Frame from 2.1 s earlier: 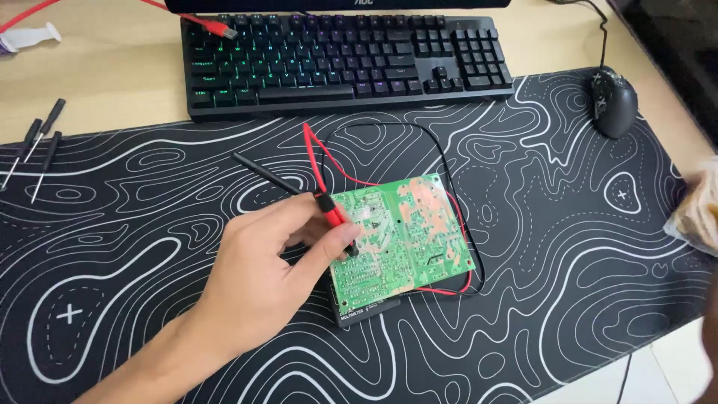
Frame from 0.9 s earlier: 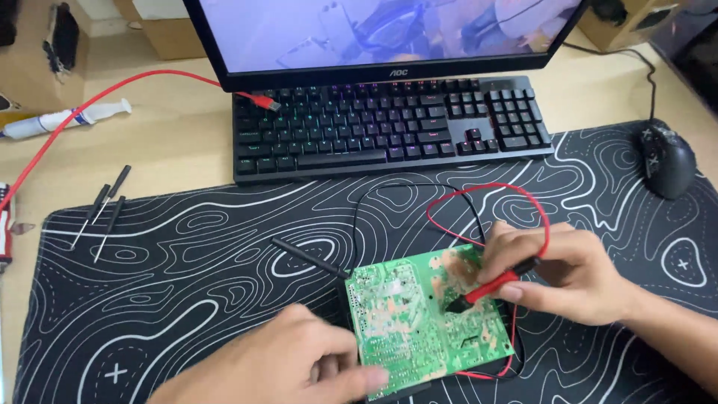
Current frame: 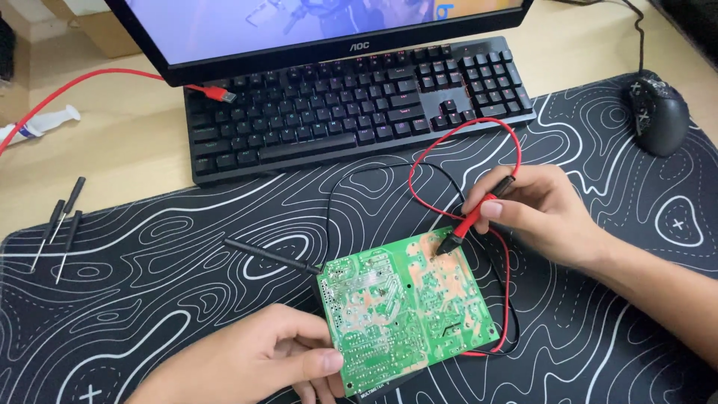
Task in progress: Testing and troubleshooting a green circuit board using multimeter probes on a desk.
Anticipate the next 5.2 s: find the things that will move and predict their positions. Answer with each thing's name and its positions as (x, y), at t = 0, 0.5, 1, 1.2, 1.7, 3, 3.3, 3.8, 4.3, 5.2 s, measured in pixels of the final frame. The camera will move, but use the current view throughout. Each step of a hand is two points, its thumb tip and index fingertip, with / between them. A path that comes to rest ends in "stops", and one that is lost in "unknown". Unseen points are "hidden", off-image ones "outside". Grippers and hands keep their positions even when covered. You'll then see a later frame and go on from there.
red multimeter probe: (475, 215) (466, 214) (466, 215) (468, 216) (462, 219) (464, 218) (462, 219) (463, 214) (460, 221) (460, 220)

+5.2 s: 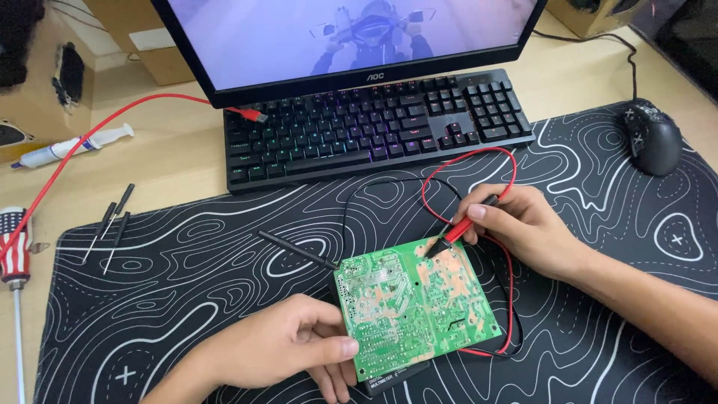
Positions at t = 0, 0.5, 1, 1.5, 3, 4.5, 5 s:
red multimeter probe: (462, 227) (462, 225) (463, 224) (473, 222) (486, 221) (496, 190) (485, 215)
right hand: (470, 209)/(457, 222) (471, 207)/(457, 220) (473, 208)/(460, 219) (480, 202)/(470, 215) (475, 236)/(467, 230) (489, 195)/(478, 197) (476, 222)/(472, 229)

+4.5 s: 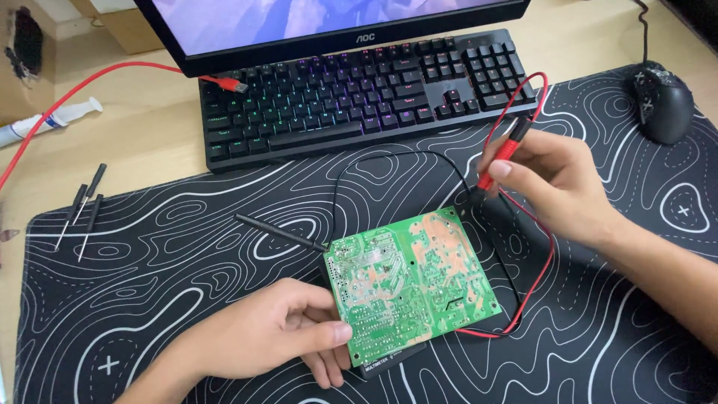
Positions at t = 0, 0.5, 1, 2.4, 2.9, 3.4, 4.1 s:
red multimeter probe: (498, 163) (486, 190) (485, 199) (477, 205) (479, 191) (479, 197) (482, 202)
right hand: (491, 168)/(478, 170) (477, 197)/(473, 205) (474, 209)/(471, 217) (469, 212)/(465, 221) (470, 195)/(463, 203) (472, 202)/(462, 209) (473, 214)/(469, 215)

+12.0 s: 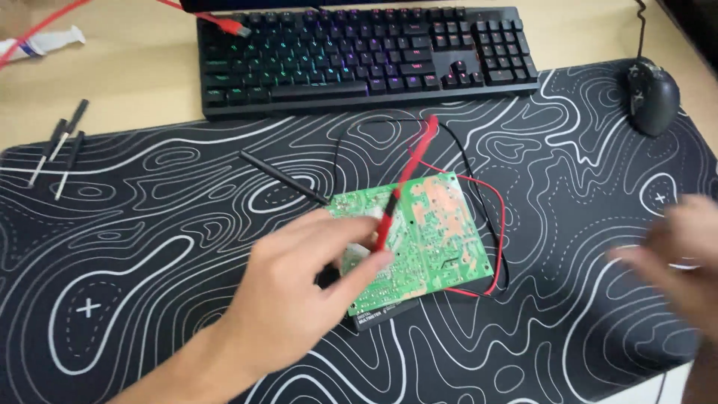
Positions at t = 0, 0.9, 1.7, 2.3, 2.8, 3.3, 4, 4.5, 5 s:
red multimeter probe: (383, 230) (441, 172) (440, 192) (453, 193) (456, 227) (457, 201) (440, 205) (410, 198) (431, 207)
left hand: (389, 257)/(382, 233) (319, 214)/(287, 258) (333, 229)/(305, 269) (332, 232)/(298, 272) (335, 240)/(317, 278) (334, 245)/(327, 273) (333, 243)/(322, 275) stops
right hand: (584, 281)/(620, 277) (461, 158)/(445, 155) (463, 183)/(448, 178) (480, 185)/(461, 180) (442, 241)/(441, 231) (446, 205)/(438, 206) (427, 214)/(417, 208) (396, 218)/(387, 201) (409, 223)/(402, 205)

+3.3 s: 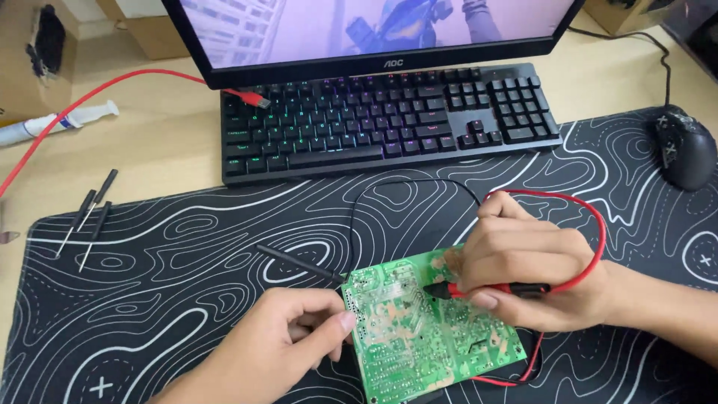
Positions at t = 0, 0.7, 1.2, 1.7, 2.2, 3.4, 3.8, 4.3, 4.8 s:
red multimeter probe: (485, 290) (466, 290) (433, 286) (456, 291) (450, 283) (449, 274) (447, 279) (447, 273) (452, 269)
right hand: (473, 297)/(463, 292) (452, 301)/(441, 291) (418, 308)/(409, 288) (433, 306)/(424, 289) (428, 301)/(422, 270) (418, 303)/(413, 283) (417, 308)/(410, 285) (417, 303)/(412, 282) (423, 296)/(419, 280)

